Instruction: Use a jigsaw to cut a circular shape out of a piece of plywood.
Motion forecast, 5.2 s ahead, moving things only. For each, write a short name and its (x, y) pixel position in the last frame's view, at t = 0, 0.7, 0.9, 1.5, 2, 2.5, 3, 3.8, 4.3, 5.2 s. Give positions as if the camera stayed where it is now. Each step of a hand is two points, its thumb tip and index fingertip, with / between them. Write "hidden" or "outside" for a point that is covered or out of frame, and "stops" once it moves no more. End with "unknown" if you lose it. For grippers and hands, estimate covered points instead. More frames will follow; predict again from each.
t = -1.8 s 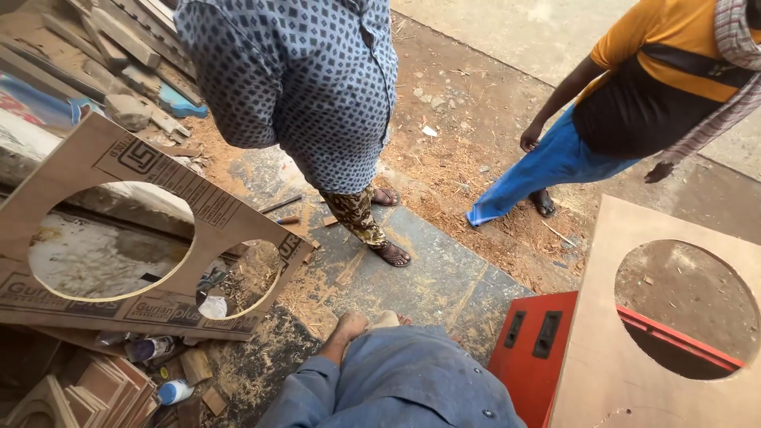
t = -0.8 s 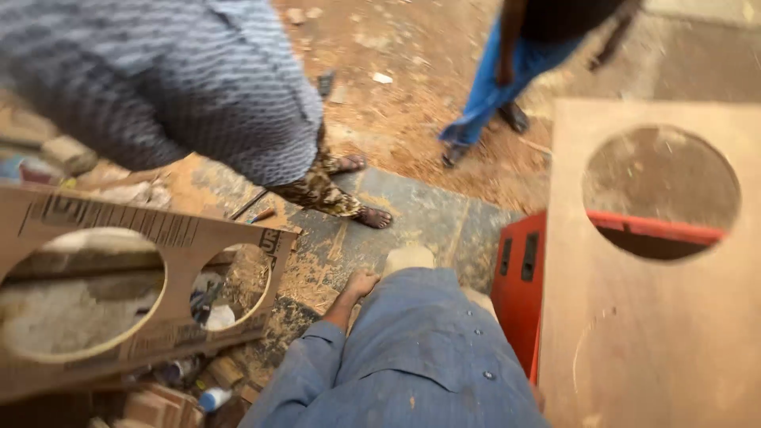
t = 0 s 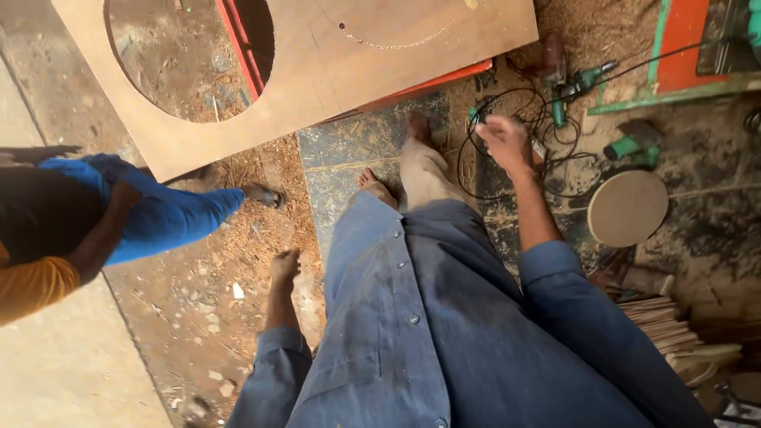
teal electric jigsaw: (691, 7) (691, 7) (691, 7) (612, 34) (497, 65) (489, 67) (487, 67) (497, 81) (493, 80) (496, 88)
left hand: (298, 248)/(298, 251) (363, 133)/(354, 136) (333, 129)/(322, 136) (312, 10)/(291, 11) outside/(325, 12) (336, 20)/(323, 50) outside (379, 2)/outside (364, 7)/outside (360, 10)/outside
right hand: (476, 130)/(483, 122) (698, 38)/(686, 52) (687, 11)/outside (650, 2)/(670, 7) (508, 28)/(513, 30) (502, 30)/(504, 35) (500, 37)/(506, 44) (506, 55)/(506, 61) (498, 61)/(503, 67) (499, 70)/(507, 74)

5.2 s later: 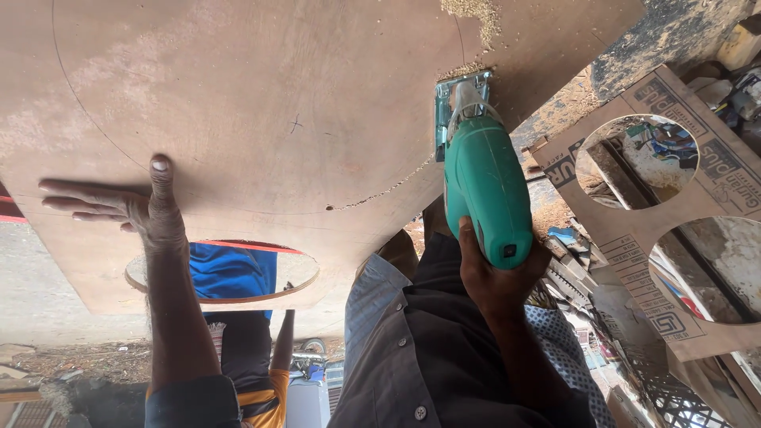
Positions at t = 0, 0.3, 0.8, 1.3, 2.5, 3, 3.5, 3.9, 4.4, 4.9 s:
teal electric jigsaw: (484, 176) (487, 171) (487, 163) (488, 158) (487, 146) (482, 141) (482, 134) (480, 132) stops
left hand: (160, 172)/(54, 188) (163, 173)/(58, 186) (169, 178)/(67, 194) (172, 185)/(76, 202) (181, 187)/(87, 204) (188, 186)/(96, 205) outside/(9, 58) outside/(50, 100) outside/(30, 46) outside/(19, 47)
right hand: (462, 224)/(483, 220) (464, 219)/(480, 221) (464, 210)/(481, 212) (467, 205)/(484, 206) (472, 197)/(490, 191) (469, 196)/(490, 194) (469, 193)/(491, 192) (468, 188)/(492, 186) (467, 186)/(492, 186) (471, 185)/(502, 195)

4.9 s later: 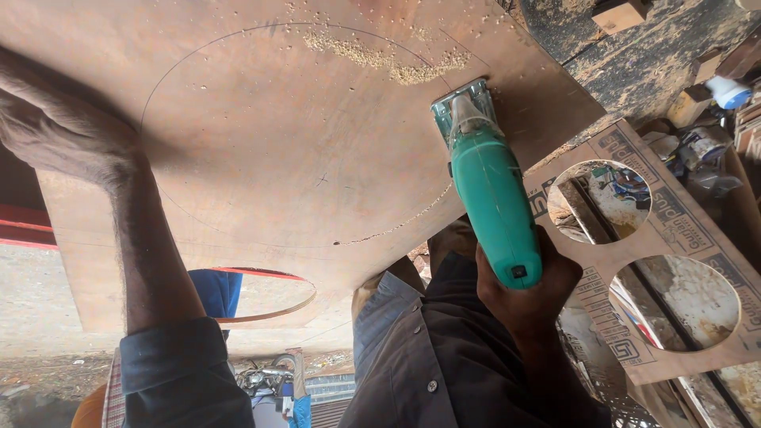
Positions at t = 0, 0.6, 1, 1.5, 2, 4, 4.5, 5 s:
teal electric jigsaw: (487, 190) (488, 184) (487, 180) (484, 176) (489, 172) (510, 182) (528, 207) (527, 187)
plywood sheet with one round hole and a marked circle: (289, 199) (279, 200) (275, 197) (271, 197) (280, 200) (391, 106) (335, 175) (309, 207)
left hand: outside/(44, 61) (19, 85)/(14, 31) (19, 83)/(8, 28) (25, 88)/(13, 32) (24, 52)/(55, 45) outside/(68, 59) unknown
right hand: (481, 235)/(508, 246) (480, 233)/(503, 240) (479, 229)/(505, 237) (476, 228)/(501, 234) (483, 228)/(505, 223) (506, 280)/(526, 271) (512, 262)/(533, 255) (509, 231)/(531, 231)

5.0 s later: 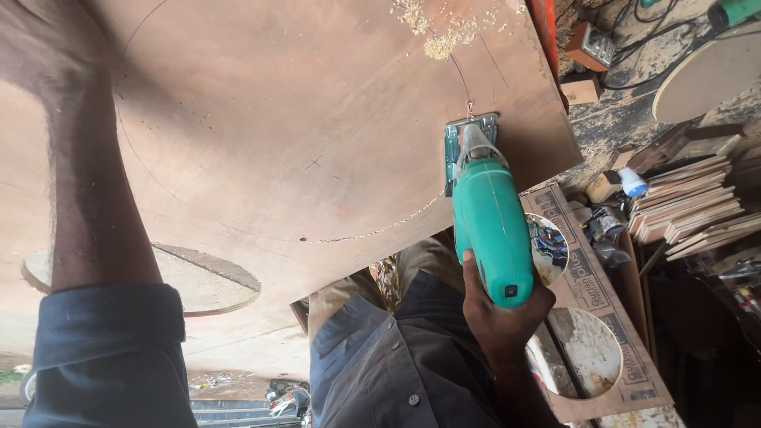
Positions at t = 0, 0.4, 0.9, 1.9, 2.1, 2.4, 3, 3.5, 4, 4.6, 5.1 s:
teal electric jigsaw: (487, 214) (474, 209) (468, 193) (470, 182) (470, 181) (469, 176) (464, 169) (464, 165) (470, 156) (471, 155) (469, 148)
plywood sheet with one round hole and a marked circle: (256, 190) (251, 195) (248, 194) (247, 193) (249, 192) (250, 192) (240, 199) (239, 202) (234, 201) (243, 200) (243, 198)
left hand: outside/(33, 12) outside/(55, 0) outside outside outside outside (13, 8)/outside (22, 15)/outside (17, 9)/(53, 5) (55, 4)/(64, 6) (69, 5)/(85, 25)
right hand: (463, 253)/(484, 256) (454, 251)/(478, 245) (453, 240)/(480, 235) (452, 235)/(479, 233) (453, 232)/(479, 234) (452, 233)/(482, 233) (457, 226)/(487, 233) (457, 226)/(492, 221) (463, 225)/(498, 216) (467, 216)/(500, 207) (467, 218)/(501, 211)

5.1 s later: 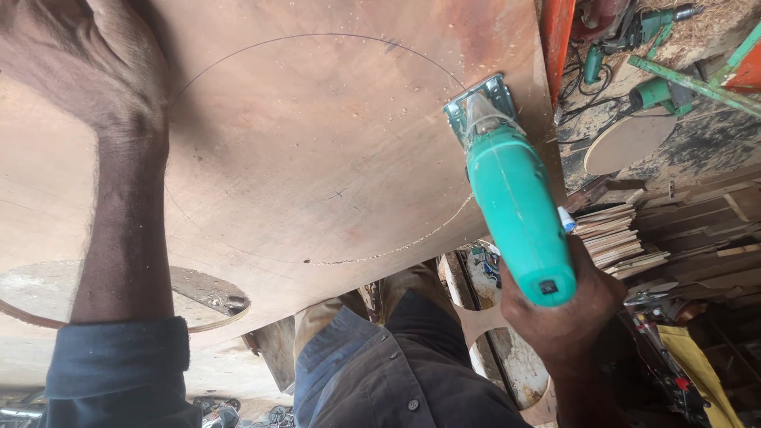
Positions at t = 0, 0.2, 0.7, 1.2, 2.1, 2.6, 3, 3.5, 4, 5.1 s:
teal electric jigsaw: (509, 196) (503, 197) (496, 199) (497, 194) hidden hidden hidden (482, 122) (495, 212) (402, 188)
plywood sheet with one round hole and a marked circle: (252, 218) (254, 218) (256, 222) (257, 218) (378, 90) (253, 121) (249, 84) (212, 95) (236, 76) outside
left hand: outside/(97, 10) outside/(105, 18) (131, 23)/(112, 14) (139, 12)/(127, 17) outside (256, 273)/(231, 256) (239, 262)/(259, 267) (219, 261)/(246, 247) (181, 217)/(207, 223) (352, 299)/(355, 292)

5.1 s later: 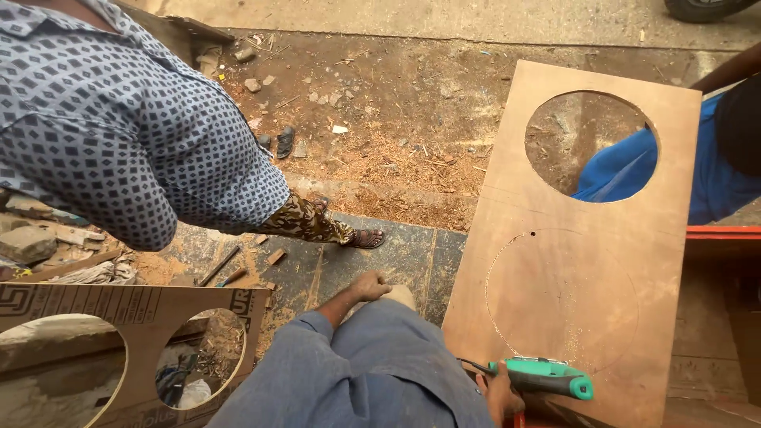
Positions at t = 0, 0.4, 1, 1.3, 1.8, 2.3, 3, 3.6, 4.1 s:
teal electric jigsaw: (541, 377) outside outside outside outside outside outside outside outside
left hand: (390, 290)/(384, 288) (370, 304)/(357, 305) (448, 310)/(440, 305) (483, 312)/(475, 306) (657, 302)/(660, 270) (700, 304)/(707, 247) (679, 300)/(714, 265) (714, 404)/(739, 390) (707, 403)/(714, 384)
right hand: (502, 361)/(503, 382) (471, 383)/(465, 387) outside outside outside outside outside outside outside

